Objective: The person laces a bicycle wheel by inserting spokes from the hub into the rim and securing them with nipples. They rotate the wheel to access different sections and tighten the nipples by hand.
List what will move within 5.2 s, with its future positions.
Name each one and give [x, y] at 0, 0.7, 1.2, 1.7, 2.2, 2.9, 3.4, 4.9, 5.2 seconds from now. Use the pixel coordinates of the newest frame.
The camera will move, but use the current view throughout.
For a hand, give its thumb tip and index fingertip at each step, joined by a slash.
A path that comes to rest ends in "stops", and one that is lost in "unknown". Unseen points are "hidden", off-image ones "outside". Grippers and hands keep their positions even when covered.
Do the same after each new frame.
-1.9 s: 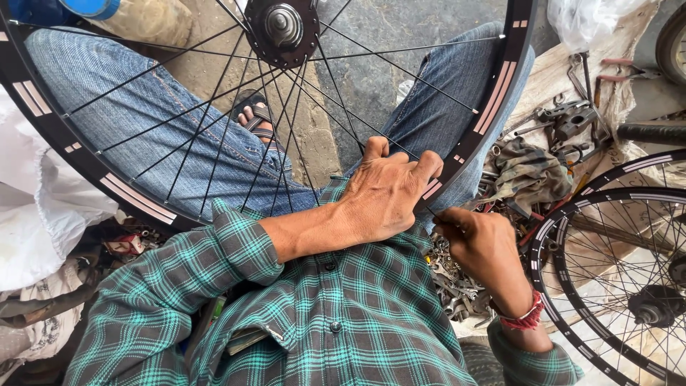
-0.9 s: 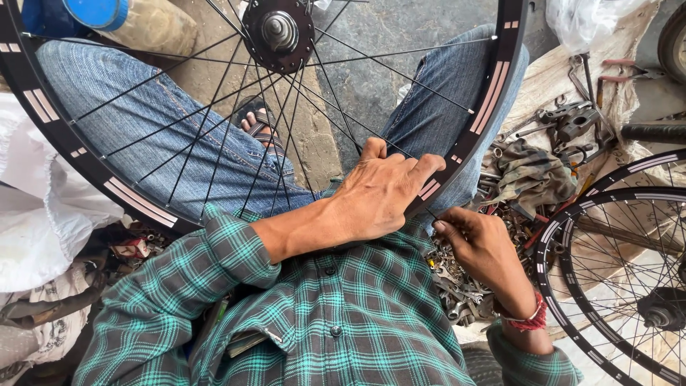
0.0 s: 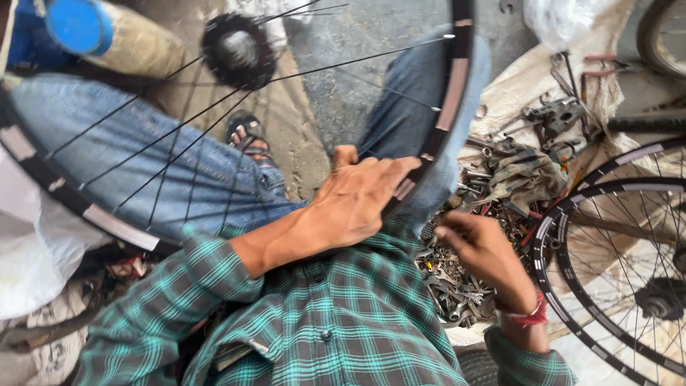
black spoked bicycle wheel: [238, 51] [232, 69] [220, 64] [231, 63] [227, 69] [228, 69] [234, 75] [248, 83] [253, 85]
left hand: [376, 194]/[413, 161] [378, 194]/[399, 169] [378, 185]/[401, 159] [373, 195]/[411, 172] [368, 191]/[403, 170] [380, 194]/[380, 190] [364, 163]/[375, 159] [372, 169]/[364, 178] [375, 165]/[338, 193]
right hand: [440, 225]/[441, 227] [418, 112]/[417, 110] [420, 90]/[417, 97] [461, 121]/[466, 120] [485, 149]/[489, 140] [393, 191]/[432, 164] [404, 182]/[413, 180] [393, 193]/[413, 180] [387, 199]/[401, 199]

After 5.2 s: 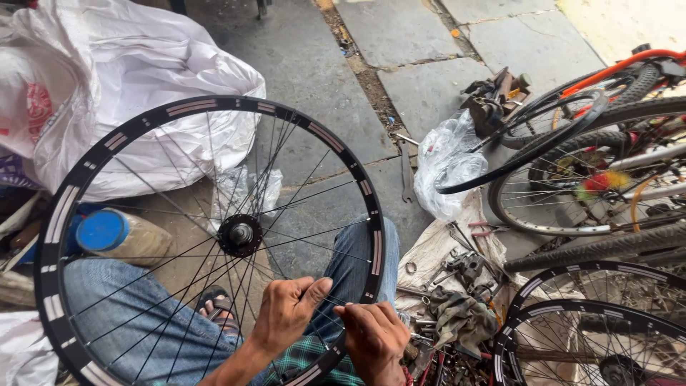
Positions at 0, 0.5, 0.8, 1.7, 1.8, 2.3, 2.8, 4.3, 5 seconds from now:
black spoked bicycle wheel: [238, 235] [239, 232] [238, 221] [239, 221] [238, 222] [242, 220] [242, 218] stops
left hand: [326, 282]/[300, 310] [319, 293]/[325, 289] [317, 275]/[318, 252] [332, 310]/[337, 298] [332, 307]/[336, 296] [330, 309]/[332, 303] [325, 312]/[322, 315] [333, 301]/[331, 302] [346, 317]/[354, 289]
right hand: [337, 305]/[347, 303] [347, 302]/[352, 282] [382, 230]/[392, 223] [367, 177]/[370, 159] [367, 178]/[369, 159] [370, 179]/[374, 165] [392, 270]/[394, 269] [355, 332]/[355, 323] [355, 335]/[360, 325]

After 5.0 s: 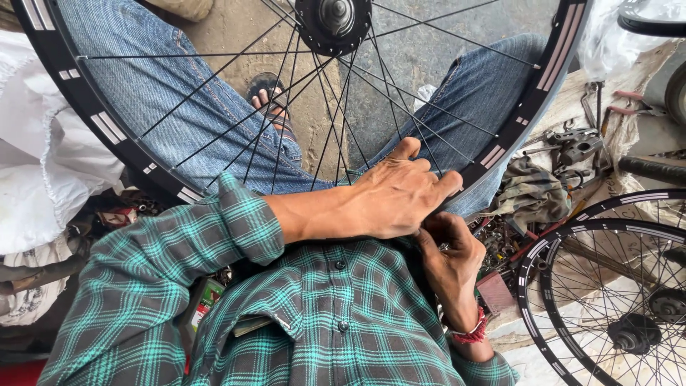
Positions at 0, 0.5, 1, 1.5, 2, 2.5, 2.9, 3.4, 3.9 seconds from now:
left hand: [422, 212]/[448, 184] [418, 204]/[461, 181] [425, 210]/[461, 186] [428, 203]/[461, 185] [422, 203]/[463, 187] stops
right hand: [419, 231]/[429, 223] [424, 227]/[432, 224] [431, 226]/[437, 228] [426, 226]/[441, 223] stops

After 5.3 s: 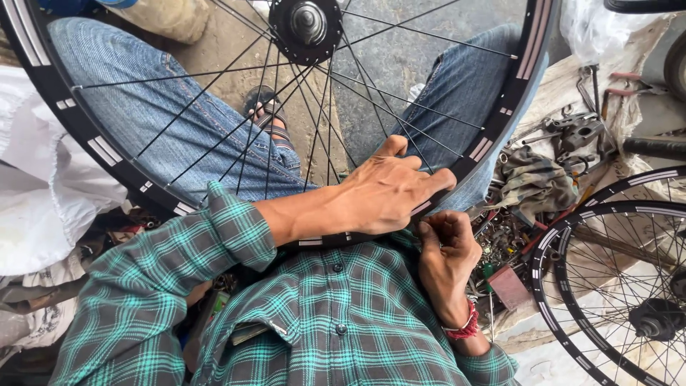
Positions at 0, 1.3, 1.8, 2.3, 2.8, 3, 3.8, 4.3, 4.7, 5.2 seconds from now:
black spoked bicycle wheel: [305, 26] [308, 24] [301, 24] [306, 22] [306, 26] [304, 29] [302, 8] [302, 8] [302, 8] [290, 14]
left hand: [415, 197]/[447, 183] [416, 200]/[439, 177] [404, 193]/[444, 178] [404, 196]/[440, 182] [403, 198]/[439, 183] [402, 198]/[439, 183] [437, 383]/[480, 312] outside outside [423, 229]/[466, 206]
right hand: [422, 222]/[433, 216] [422, 224]/[424, 219] [421, 236]/[417, 228] [415, 239]/[422, 237] [415, 241]/[421, 243] [413, 245]/[424, 240] [416, 259]/[433, 254] [412, 262]/[435, 261] [417, 261]/[439, 262] [606, 148]/[620, 148]

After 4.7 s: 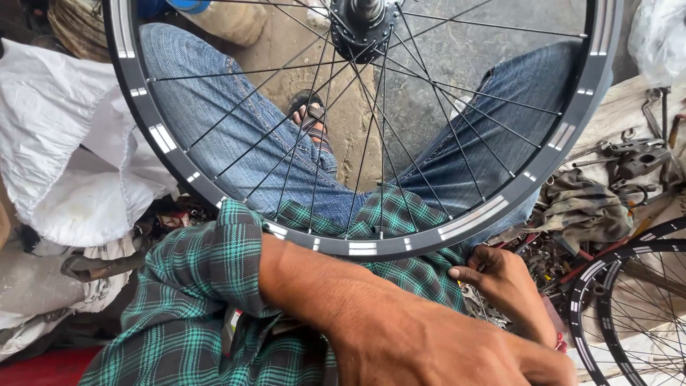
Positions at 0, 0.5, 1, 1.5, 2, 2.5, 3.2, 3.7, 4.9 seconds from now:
black spoked bicycle wheel: [363, 16] [353, 25] [376, 82] outside outside outside [377, 2] outside [378, 28]
left hand: outside [464, 241]/[513, 220] [467, 292]/[505, 269] [248, 259]/[271, 207] [281, 138]/[274, 91] [338, 81]/[330, 16] [367, 80]/[357, 44] [398, 69]/[400, 58] [426, 68]/[422, 74]
right hand: [452, 272]/[475, 276] [678, 170]/outside outside outside outside outside outside outside outside

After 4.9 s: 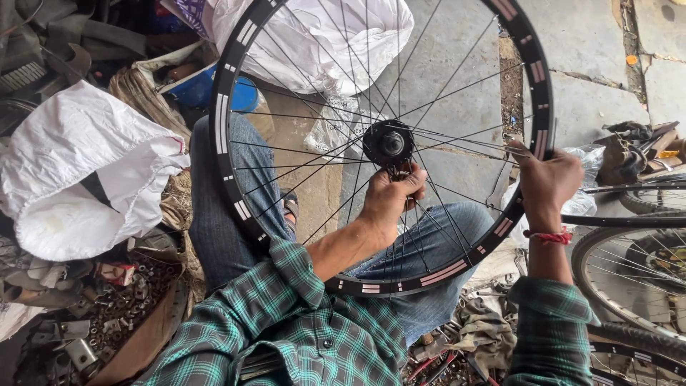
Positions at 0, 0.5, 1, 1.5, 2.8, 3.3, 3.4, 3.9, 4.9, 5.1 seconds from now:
left hand: [424, 174]/[420, 176] [411, 170]/[415, 158] [413, 168]/[420, 164] [414, 176]/[414, 172] [423, 172]/[426, 164] [397, 166]/[399, 161] [397, 168]/[396, 159] [398, 163]/[400, 155] [408, 173]/[406, 169] [410, 177]/[404, 171]
right hand: [514, 141]/[527, 166] [488, 185]/[501, 174] [449, 179]/[467, 149] [466, 154]/[476, 159] [453, 219]/[450, 238] [449, 199]/[471, 207] [445, 209]/[467, 214] [441, 192]/[448, 192] [426, 185]/[427, 175] [409, 205]/[415, 183]

